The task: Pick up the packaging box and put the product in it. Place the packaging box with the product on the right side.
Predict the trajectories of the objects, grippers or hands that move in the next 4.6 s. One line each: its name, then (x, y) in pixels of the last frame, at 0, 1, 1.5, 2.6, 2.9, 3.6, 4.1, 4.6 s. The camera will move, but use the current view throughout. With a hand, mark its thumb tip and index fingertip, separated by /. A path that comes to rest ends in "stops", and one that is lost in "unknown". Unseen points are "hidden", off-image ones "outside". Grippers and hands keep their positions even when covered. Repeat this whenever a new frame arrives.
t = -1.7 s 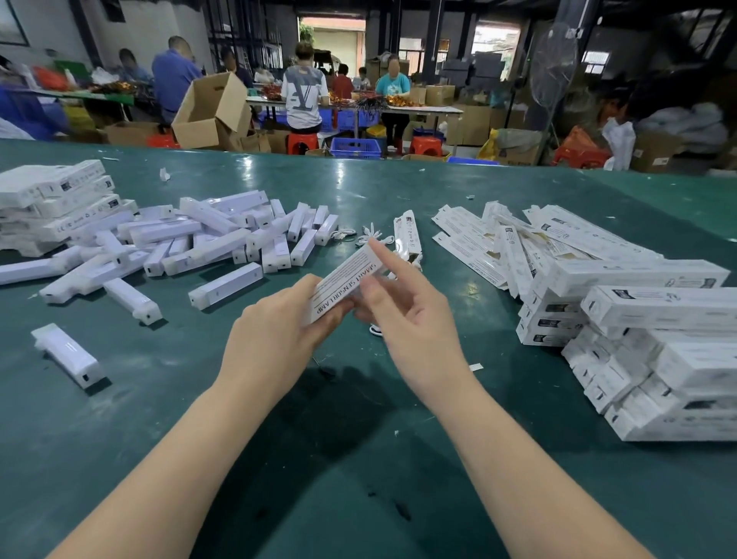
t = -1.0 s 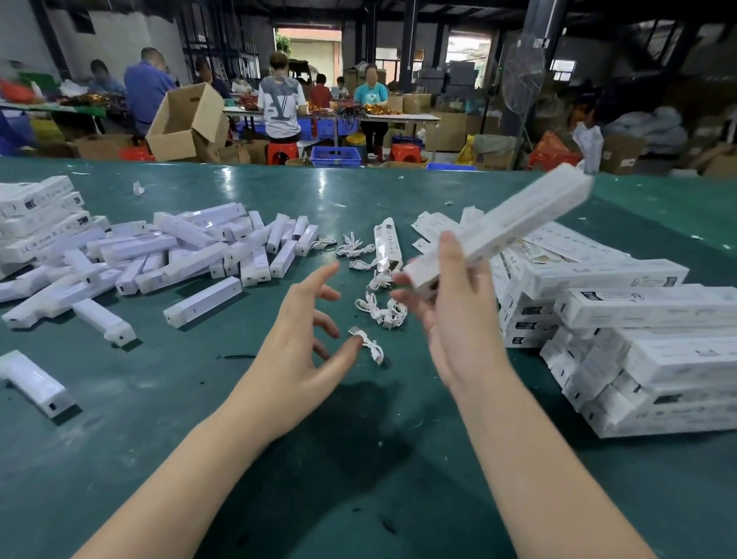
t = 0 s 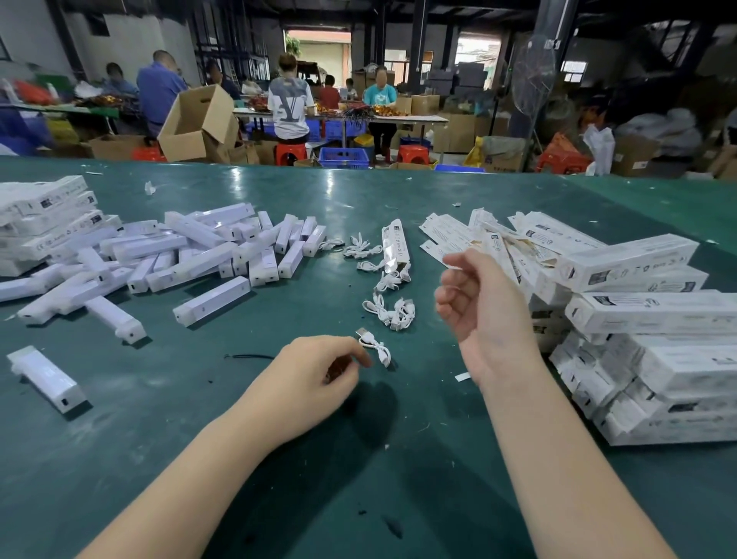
white light bar: (212, 301) (262, 350) (299, 347) (308, 360) (309, 368) stops
white printed packaging box: hidden hidden hidden (405, 274) (420, 258) (280, 306) (248, 303) (249, 304)
white printed packaging box: hidden hidden hidden (362, 262) (384, 300) stops
left hand: (352, 362)/(370, 369) (237, 330)/(247, 311) (280, 320)/(293, 312) (325, 329)/(321, 323) (326, 335)/(328, 323) (277, 278)/(290, 290) (252, 274)/(258, 284) (258, 278)/(262, 280)
right hand: (454, 256)/(442, 262) (390, 325)/(384, 315) (428, 270)/(445, 248) (392, 292)/(401, 295) (413, 279)/(404, 258) (314, 329)/(310, 297) (318, 319)/(309, 296) (316, 306)/(320, 304)

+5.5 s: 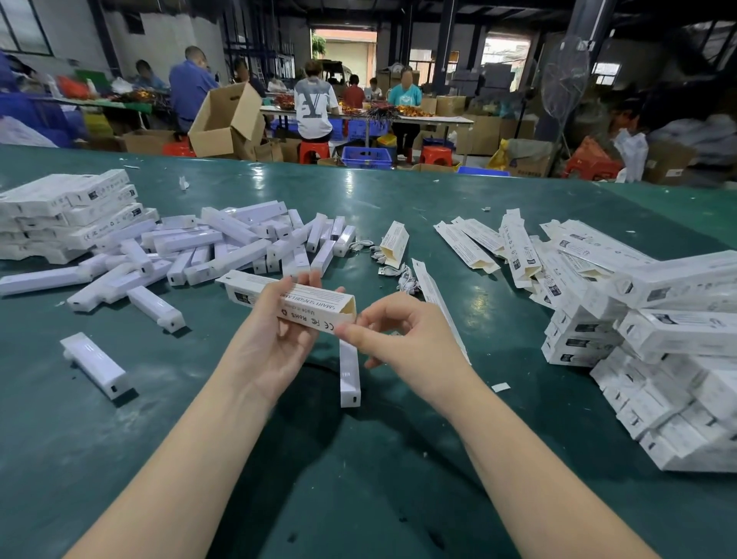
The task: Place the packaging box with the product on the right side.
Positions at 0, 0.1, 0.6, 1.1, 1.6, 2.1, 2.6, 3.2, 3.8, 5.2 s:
white printed packaging box: (290, 301) (289, 300) (289, 297) (298, 290) (307, 300) (288, 299) (294, 301) (275, 298) (277, 295) (294, 310)
left hand: (300, 275)/(310, 275) (301, 276)/(309, 276) (295, 271)/(304, 269) (309, 265)/(315, 260) (322, 268)/(325, 271) (299, 266)/(295, 277) (307, 267)/(304, 279) (283, 266)/(282, 278) (291, 261)/(290, 274) (309, 274)/(310, 284)
right hand: (333, 332)/(354, 338) (332, 332)/(347, 339) (340, 325)/(336, 325) (339, 338)/(340, 315) (318, 355)/(329, 305) (328, 321)/(326, 294) (322, 327)/(330, 300) (338, 319)/(350, 315) (332, 335)/(335, 315) (301, 344)/(347, 261)

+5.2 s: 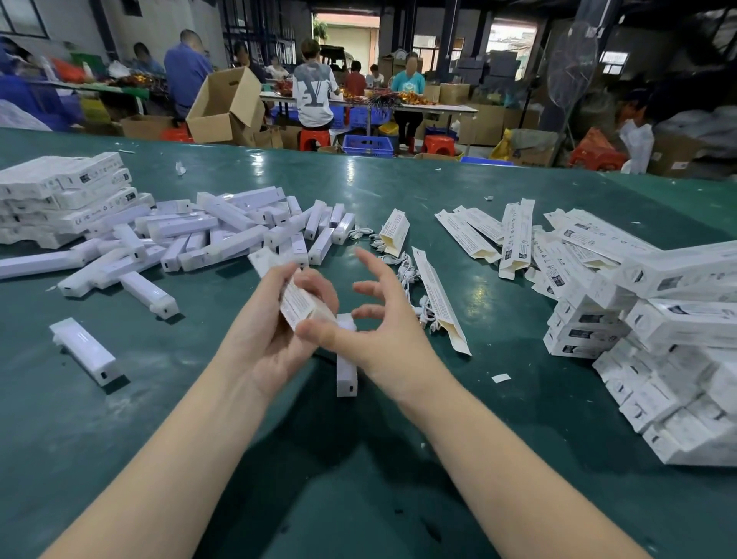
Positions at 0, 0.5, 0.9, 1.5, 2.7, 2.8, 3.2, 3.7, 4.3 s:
white light bar: (347, 363) (347, 341) (418, 247) (441, 227) hidden hidden hidden hidden hidden
white printed packaging box: (290, 295) (281, 263) (308, 270) (317, 296) (314, 283) (306, 280) (310, 306) (319, 314) (311, 307)
coiled white USB cable: hidden hidden (407, 339) (407, 339) (407, 339) (402, 331) (364, 305) (361, 295) (371, 274)
left hand: (306, 258)/(308, 268) (263, 233)/(301, 256) (323, 285)/(302, 286) (327, 298)/(307, 312) (340, 285)/(331, 293) (334, 275)/(320, 291) (347, 282)/(344, 284) (364, 282)/(365, 290) (347, 273)/(345, 281)
right hand: (297, 329)/(346, 245) (343, 359)/(350, 321) (448, 252)/(444, 242) (473, 225)/(474, 212) (403, 302)/(401, 300) (405, 337)/(403, 336) (365, 305)/(364, 285) (361, 291)/(363, 262) (358, 284)/(365, 267)

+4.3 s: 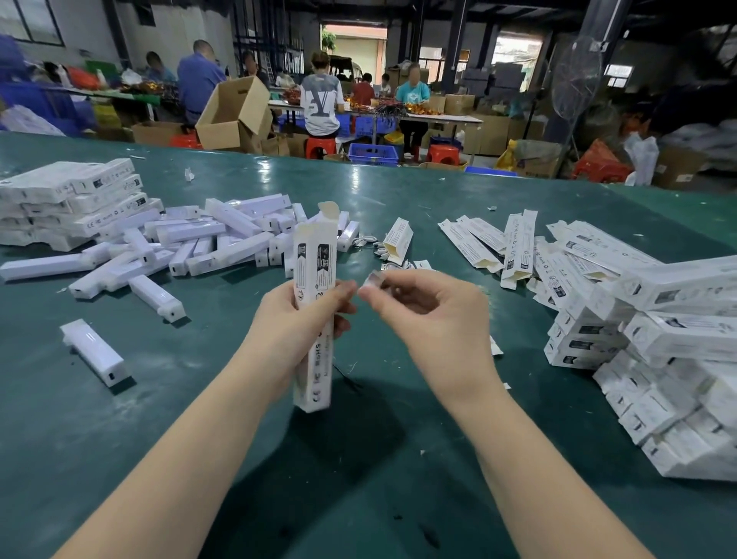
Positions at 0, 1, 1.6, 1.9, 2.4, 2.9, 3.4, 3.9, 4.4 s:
white printed packaging box: (314, 313) (327, 319) (326, 319) (329, 321) (324, 322) (326, 313) (338, 307) (345, 304) (353, 306)
coiled white USB cable: (373, 282) (391, 282) hidden hidden hidden hidden hidden hidden hidden
left hand: (350, 281)/(348, 289) (356, 314)/(345, 315) (346, 317)/(341, 312) (348, 317)/(344, 309) (345, 318)/(338, 312) (347, 310)/(327, 323) (365, 309)/(368, 248) (366, 307)/(367, 267) (368, 310)/(387, 264)
right hand: (361, 291)/(368, 275) (393, 287)/(383, 273) (388, 279)/(386, 275) (397, 285)/(402, 276) (383, 292)/(381, 276) (387, 286)/(376, 258) (375, 286)/(362, 263) (391, 266)/(386, 239) (395, 265)/(391, 245)

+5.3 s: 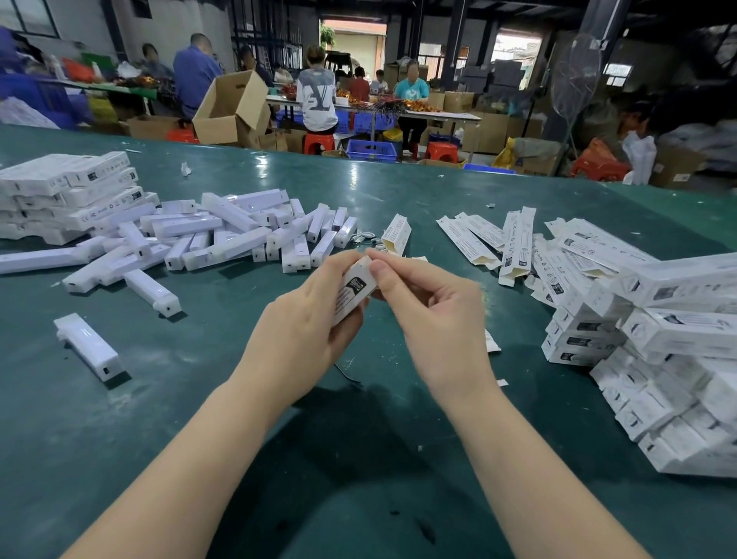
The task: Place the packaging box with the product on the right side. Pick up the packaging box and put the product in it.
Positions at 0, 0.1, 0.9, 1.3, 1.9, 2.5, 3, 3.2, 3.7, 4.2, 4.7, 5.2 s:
white printed packaging box: (348, 296) (351, 295) (380, 275) (446, 225) (692, 274) (718, 287) (705, 306) stops
white printed packaging box: (491, 341) (491, 341) (491, 341) (491, 341) (491, 341) (491, 341) (491, 341) (491, 341) (491, 341) (455, 287) (333, 278) (326, 277)
left hand: (360, 304)/(363, 259) (361, 306)/(364, 261) (370, 304)/(363, 260) (392, 310)/(375, 234) (396, 322)/(389, 258) (396, 319)/(398, 277) (383, 321)/(398, 305) (382, 327)/(396, 327) (384, 334)/(391, 347) (368, 329)/(375, 340) (344, 263)/(357, 276) (326, 252)/(341, 265)
right hand: (373, 268)/(365, 250) (375, 266)/(367, 249) (436, 231)/(447, 211) (388, 242)/(378, 255) (578, 216)/(602, 221) (609, 230)/(614, 229) (583, 265)/(526, 280) (603, 266)/(533, 288) (546, 307)/(526, 305) (472, 318)/(454, 291) (359, 329)/(351, 299) (373, 316)/(364, 290)

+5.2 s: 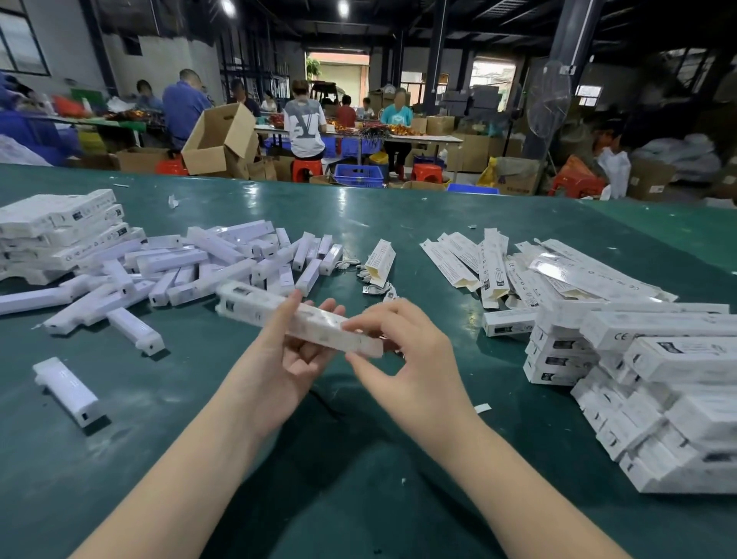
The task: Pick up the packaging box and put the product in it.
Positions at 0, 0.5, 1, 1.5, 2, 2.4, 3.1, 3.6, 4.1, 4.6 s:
white printed packaging box: (299, 319) (272, 341) (287, 324) (302, 325) (302, 336) (308, 334) (300, 328) (304, 320) (301, 318) (301, 312)
left hand: (303, 290)/(321, 300) (293, 294)/(281, 309) (304, 306)/(309, 308) (304, 312)/(327, 319) (304, 316)/(329, 318) (304, 309)/(335, 313) (300, 306)/(335, 312) (307, 303)/(336, 313) (307, 305)/(333, 304) (306, 303)/(334, 305)
right hand: (351, 352)/(341, 327) (319, 361)/(334, 353) (335, 371)/(338, 362) (317, 372)/(348, 356) (334, 366)/(340, 350) (324, 359)/(337, 370) (323, 387)/(319, 379) (322, 376)/(312, 378) (334, 370)/(364, 341) (338, 373)/(348, 335)

